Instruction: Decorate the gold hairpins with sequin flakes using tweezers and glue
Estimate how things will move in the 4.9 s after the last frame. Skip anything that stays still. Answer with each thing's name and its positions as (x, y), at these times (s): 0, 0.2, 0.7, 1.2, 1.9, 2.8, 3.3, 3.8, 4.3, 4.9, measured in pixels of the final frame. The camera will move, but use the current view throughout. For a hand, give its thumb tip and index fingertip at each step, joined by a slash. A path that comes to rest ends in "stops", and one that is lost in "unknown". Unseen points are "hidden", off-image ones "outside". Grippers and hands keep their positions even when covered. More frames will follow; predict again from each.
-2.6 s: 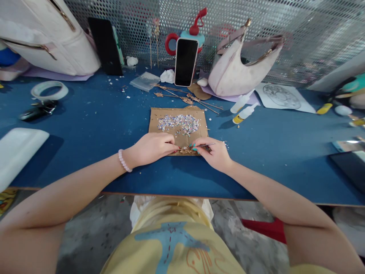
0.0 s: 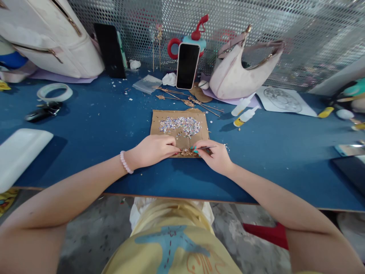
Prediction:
metal tweezers: (204, 148) (203, 149) (203, 148) (203, 149) (205, 148) (206, 140) (209, 142) (208, 142) stops
right hand: (197, 149)/(194, 151) (197, 149)/(194, 151) (197, 149)/(194, 151) (197, 149)/(194, 151) (199, 148)/(196, 150) (205, 144)/(200, 137) (204, 145)/(198, 143) (203, 143)/(200, 145) (199, 144)/(201, 149) (199, 140)/(199, 142)

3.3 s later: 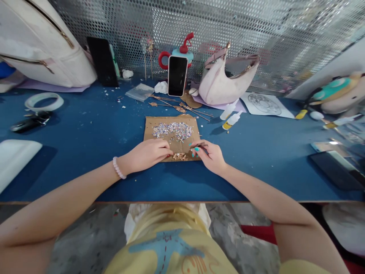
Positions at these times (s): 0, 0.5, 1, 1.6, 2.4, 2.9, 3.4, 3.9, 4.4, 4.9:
metal tweezers: (200, 145) (199, 145) (196, 145) (197, 144) (194, 146) (193, 145) (189, 149) stops
right hand: (195, 148)/(190, 147) (194, 146)/(192, 148) (191, 148)/(193, 152) (191, 143)/(191, 146) (187, 149)/(187, 145) (187, 148)/(186, 145) (184, 150)/(183, 150) stops

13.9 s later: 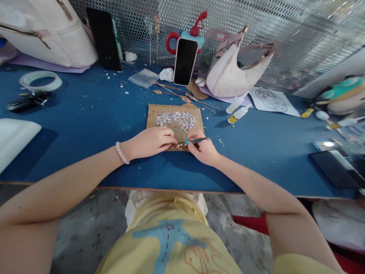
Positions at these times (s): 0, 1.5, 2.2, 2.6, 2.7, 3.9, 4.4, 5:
metal tweezers: (194, 141) (194, 138) (193, 137) (198, 135) (202, 133) (210, 124) (203, 115) (166, 73)
left hand: (172, 144)/(176, 144) (173, 143)/(176, 145) (172, 145)/(176, 146) (172, 144)/(175, 145) (171, 144)/(175, 144) (172, 143)/(175, 143) (168, 127)/(173, 126) (155, 79)/(160, 72)
right hand: (188, 143)/(188, 140) (188, 140)/(188, 138) (188, 139)/(187, 139) (192, 137)/(191, 136) (195, 134)/(194, 132) (204, 125)/(203, 126) (197, 115)/(194, 114) (168, 74)/(166, 78)

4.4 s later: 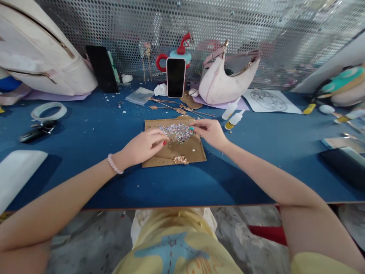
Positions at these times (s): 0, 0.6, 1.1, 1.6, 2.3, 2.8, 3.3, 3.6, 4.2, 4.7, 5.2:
metal tweezers: (197, 126) (160, 89) (162, 92) (163, 86) (178, 89) (175, 114) (176, 121) (175, 126) (175, 128) (173, 129) (170, 133)
left hand: (164, 142)/(169, 140) (150, 96)/(155, 89) (154, 100)/(156, 95) (154, 100)/(158, 94) (156, 89)/(159, 90) (164, 124)/(165, 126) (160, 135)/(164, 134) (159, 134)/(163, 134) (158, 134)/(161, 134) (157, 134)/(158, 133) (153, 135)/(154, 139)
right hand: (191, 126)/(188, 126) (162, 90)/(161, 93) (165, 94)/(163, 95) (165, 90)/(164, 92) (178, 85)/(180, 95) (173, 113)/(176, 123) (173, 120)/(176, 129) (171, 127)/(169, 130) (170, 128)/(169, 133) (169, 130)/(165, 132) (167, 133)/(163, 135)

